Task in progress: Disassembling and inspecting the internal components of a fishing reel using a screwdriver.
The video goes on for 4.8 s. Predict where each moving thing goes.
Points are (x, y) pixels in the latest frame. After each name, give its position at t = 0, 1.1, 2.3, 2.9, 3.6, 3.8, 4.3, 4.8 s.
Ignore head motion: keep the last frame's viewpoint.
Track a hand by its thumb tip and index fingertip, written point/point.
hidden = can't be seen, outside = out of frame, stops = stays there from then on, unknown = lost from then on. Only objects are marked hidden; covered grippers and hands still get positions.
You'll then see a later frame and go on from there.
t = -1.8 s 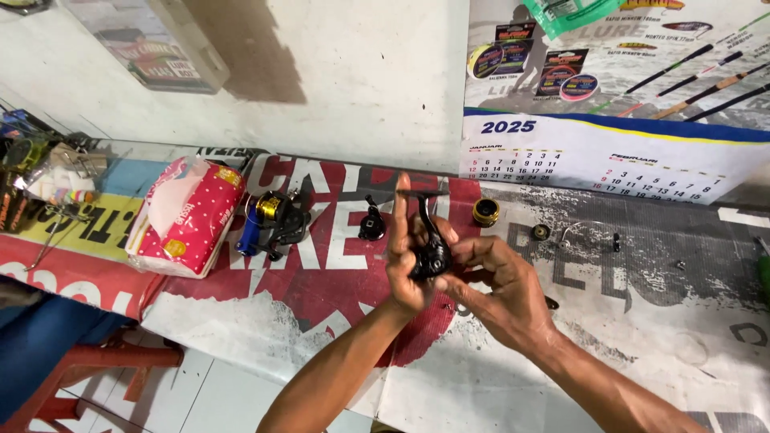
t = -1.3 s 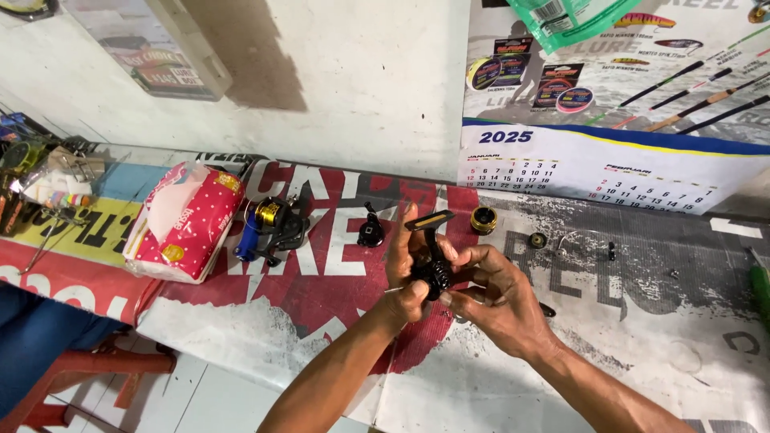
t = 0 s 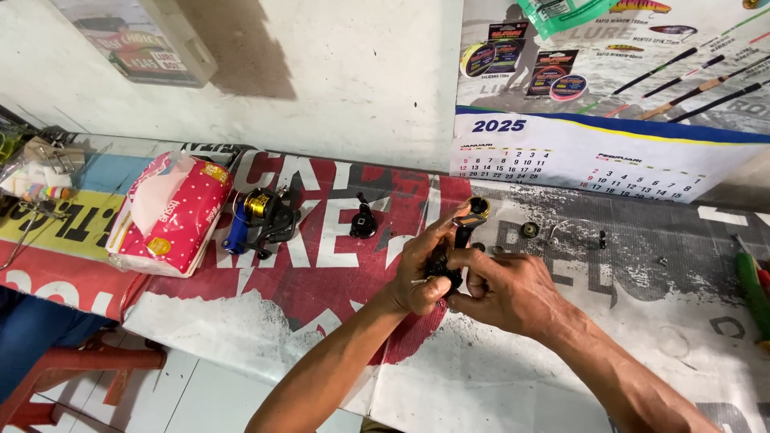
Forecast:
black fishing reel body: (448, 262) (454, 250) (456, 248) (436, 244) (432, 251) stops
left hand: (448, 282)/(462, 203) (452, 231)/(450, 197) (454, 237)/(440, 197) (422, 220)/(443, 197) (418, 249)/(428, 189) (421, 248)/(429, 191) (416, 248)/(427, 191) (416, 220)/(458, 219)
right hand: (454, 297)/(450, 269) (466, 278)/(456, 241) (464, 274)/(472, 261) (464, 261)/(466, 231) (450, 260)/(450, 248) (455, 265)/(451, 250) (453, 267)/(451, 253) (447, 267)/(453, 246)

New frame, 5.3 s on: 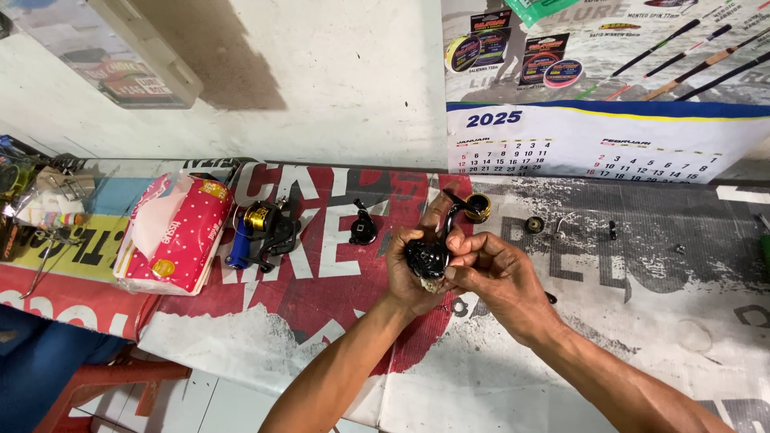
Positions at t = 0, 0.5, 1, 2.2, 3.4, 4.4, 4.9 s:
left hand: (415, 221)/(453, 215) (412, 223)/(455, 219) (411, 253)/(411, 193) (414, 268)/(418, 212) (419, 270)/(431, 239) (417, 276)/(429, 242) (406, 256)/(419, 227)
right hand: (445, 268)/(456, 250) (452, 271)/(460, 260) (444, 273)/(448, 255) (438, 293)/(448, 258) (437, 297)/(452, 256) (441, 298)/(450, 262) (455, 277)/(450, 251)

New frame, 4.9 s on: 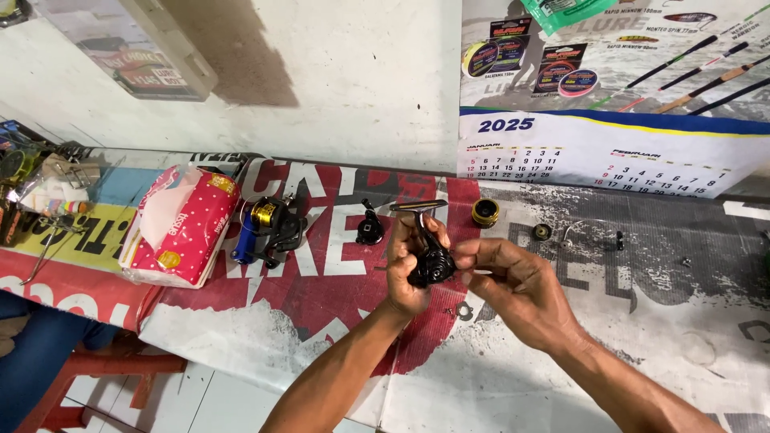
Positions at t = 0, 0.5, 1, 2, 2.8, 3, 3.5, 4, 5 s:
black fishing reel body: (433, 260) (436, 259) (427, 245) (430, 251) (441, 256) (444, 259) (443, 257) (452, 260) (449, 250)
left hand: (415, 257)/(429, 229) (421, 255)/(441, 226) (418, 225)/(453, 211) (412, 242)/(433, 210) (432, 261)/(441, 225) (437, 263)/(445, 228) (434, 260)/(443, 225) (442, 262)/(450, 227) (448, 227)/(453, 217)
right hand: (464, 280)/(459, 253) (472, 272)/(462, 259) (464, 268)/(462, 250) (457, 271)/(455, 260) (447, 286)/(459, 259) (449, 286)/(463, 259) (449, 284)/(464, 259) (457, 280)/(476, 261) (463, 271)/(465, 241)

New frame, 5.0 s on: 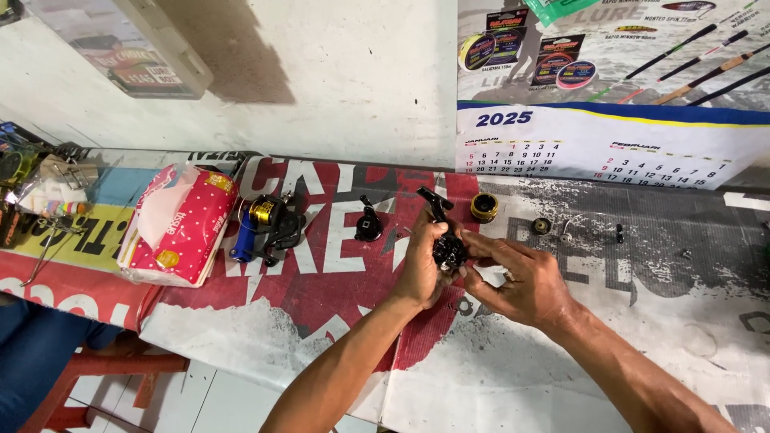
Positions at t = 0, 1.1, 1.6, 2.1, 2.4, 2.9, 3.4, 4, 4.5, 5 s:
black fishing reel body: (448, 247) (457, 247) (458, 248) (447, 249) (445, 243) (443, 244) (428, 233) (431, 244) (435, 248) (441, 252)
left hand: (446, 224)/(452, 213) (459, 233)/(460, 231) (458, 233)/(461, 232) (446, 229)/(459, 232) (440, 223)/(460, 228) (441, 226)/(460, 230) (415, 216)/(446, 223) (419, 243)/(439, 199) (435, 253)/(451, 206) (442, 260)/(457, 220)
right hand: (461, 268)/(462, 237) (464, 277)/(467, 239) (464, 272)/(467, 242) (464, 274)/(454, 246) (468, 274)/(460, 240) (468, 266)/(452, 249) (463, 254)/(460, 240) (453, 256)/(452, 241) (452, 259)/(456, 244) (455, 260)/(459, 250)

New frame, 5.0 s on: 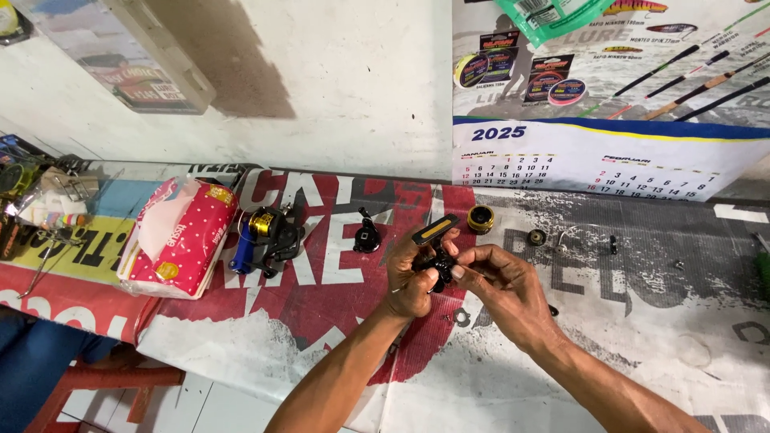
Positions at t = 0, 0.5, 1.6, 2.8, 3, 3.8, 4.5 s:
black fishing reel body: (439, 263) (442, 266) (452, 281) (455, 282) (451, 280) (458, 280) (447, 259)
left hand: (441, 272)/(454, 232) (441, 270)/(451, 249) (486, 323)/(469, 263) (495, 320)/(475, 269) (491, 327)/(471, 267) (497, 328)/(472, 264) (384, 254)/(470, 238)
right hand: (453, 271)/(456, 262) (447, 288)/(459, 262) (461, 287)/(453, 266) (462, 287)/(458, 265) (457, 284)/(456, 269) (467, 282)/(466, 281) (459, 288)/(447, 251)

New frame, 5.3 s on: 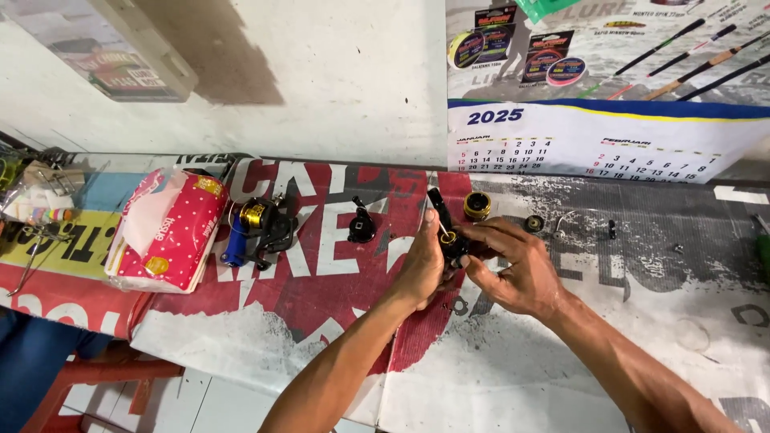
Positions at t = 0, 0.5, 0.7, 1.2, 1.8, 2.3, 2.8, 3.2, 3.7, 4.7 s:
black fishing reel body: (451, 242) (457, 242) (456, 242) (455, 241) (435, 234) (439, 234) (439, 236) (442, 238) (427, 239) (434, 257)
left hand: (433, 210)/(435, 208) (465, 227)/(461, 232) (468, 229)/(461, 232) (455, 228)/(462, 222) (411, 200)/(465, 194) (424, 207)/(458, 215) (427, 215)/(449, 227) (428, 214)/(453, 224) (416, 238)/(436, 219) (424, 259)/(442, 245)
right hand: (462, 252)/(459, 226) (463, 260)/(464, 240) (467, 263)/(464, 246) (466, 262)/(452, 231) (460, 254)/(462, 223) (461, 254)/(457, 252) (457, 264)/(456, 260) (463, 263)/(463, 264) (456, 262)/(456, 242) (459, 257)/(459, 261)

